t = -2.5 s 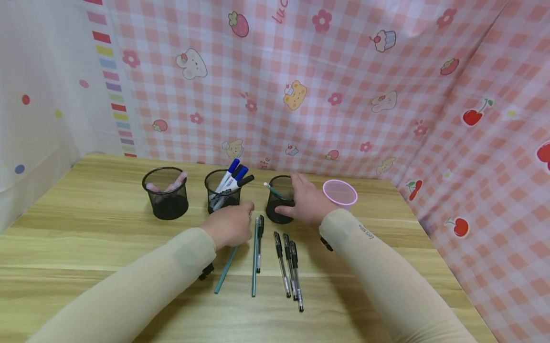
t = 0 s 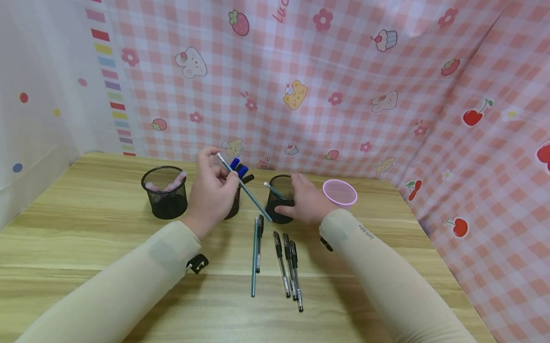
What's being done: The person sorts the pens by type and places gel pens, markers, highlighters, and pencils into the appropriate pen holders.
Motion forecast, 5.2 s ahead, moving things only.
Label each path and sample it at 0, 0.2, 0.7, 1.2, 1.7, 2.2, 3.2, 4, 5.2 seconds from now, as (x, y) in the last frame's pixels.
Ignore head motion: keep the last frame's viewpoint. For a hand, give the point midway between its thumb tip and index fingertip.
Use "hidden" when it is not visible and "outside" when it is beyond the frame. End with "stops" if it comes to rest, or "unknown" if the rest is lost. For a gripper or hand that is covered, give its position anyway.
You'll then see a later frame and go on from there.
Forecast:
teal pencil with white eraser: (245, 188) (243, 183) (238, 174) (241, 170) (251, 177) (260, 182) (272, 189) stops
left hand: (229, 161) (225, 158) (216, 154) (217, 154) (228, 159) (237, 164) (250, 174) (257, 200) (258, 225)

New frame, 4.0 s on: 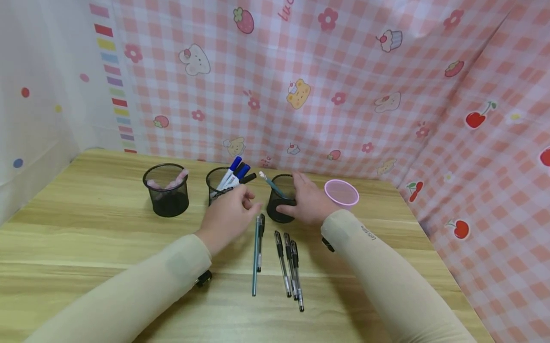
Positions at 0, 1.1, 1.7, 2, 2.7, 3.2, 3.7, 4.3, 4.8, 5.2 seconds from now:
teal pencil with white eraser: (255, 256) (253, 256) (234, 253) (235, 253) (240, 249) (248, 241) (255, 231) (263, 209) (259, 191) (254, 181)
left hand: (259, 199) (260, 224) (255, 225) (256, 225) (262, 217) (266, 206) (266, 194) (258, 178) (245, 165) (237, 161)

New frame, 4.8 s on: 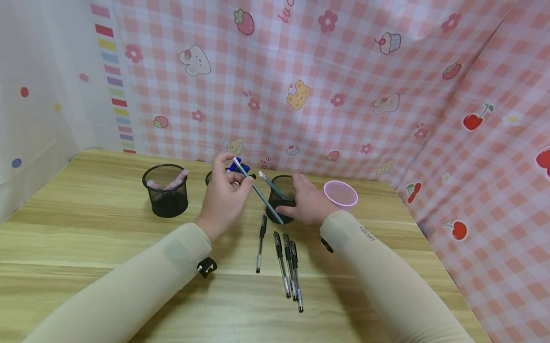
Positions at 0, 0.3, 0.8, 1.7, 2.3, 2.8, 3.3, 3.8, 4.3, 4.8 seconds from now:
teal pencil with white eraser: (259, 191) (254, 182) (248, 173) (264, 183) (275, 188) stops
left hand: (245, 166) (237, 162) (226, 157) (246, 169) (255, 176) (257, 182) (257, 188) (260, 196) (258, 211) (258, 219)

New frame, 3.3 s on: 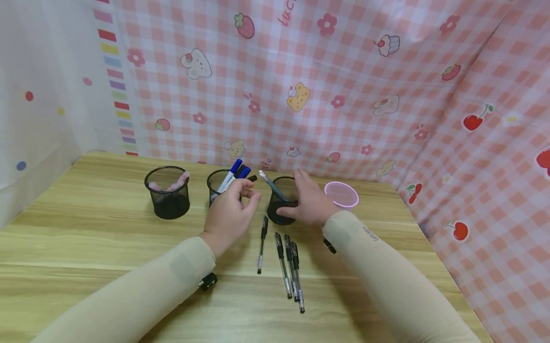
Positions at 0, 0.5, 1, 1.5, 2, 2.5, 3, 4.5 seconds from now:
black-capped gel pen: (262, 245) (262, 245) (262, 245) (262, 245) (262, 244) (258, 247) (254, 248) (293, 211)
left hand: (258, 189) (261, 198) (259, 212) (259, 221) (263, 233) (263, 235) (266, 225) (291, 188)
right hand: (284, 187) (317, 179) (334, 194) stops

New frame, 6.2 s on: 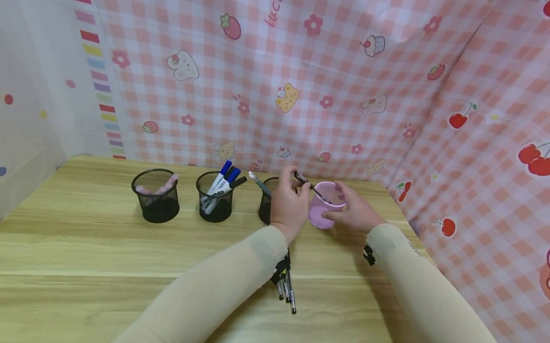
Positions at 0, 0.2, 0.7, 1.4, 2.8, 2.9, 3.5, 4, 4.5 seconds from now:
black-capped gel pen: (313, 188) (315, 191) (322, 196) stops
black-capped gel pen: (280, 291) (280, 291) (280, 291) (280, 291) (275, 266) (274, 266) (269, 267) (260, 266) (260, 260)
left hand: (301, 174) (303, 177) (305, 180) (302, 201) (270, 250) (270, 250) (269, 249) (271, 237) (276, 230)

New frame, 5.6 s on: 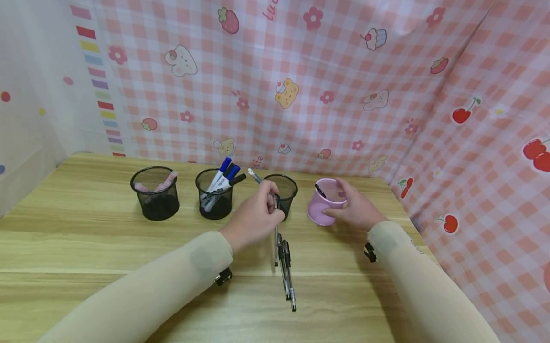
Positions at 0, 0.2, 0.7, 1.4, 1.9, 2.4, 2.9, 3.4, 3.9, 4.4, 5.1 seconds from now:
black-capped gel pen: (277, 231) (279, 222) (286, 202) (293, 180) (304, 181) (308, 184) (316, 189) (322, 195) (307, 247) (317, 256) (318, 201)
left hand: (278, 201) (277, 194) (275, 178) (277, 167) (287, 169) (293, 172) (298, 178) (305, 187) (304, 225) (319, 260) (328, 189)

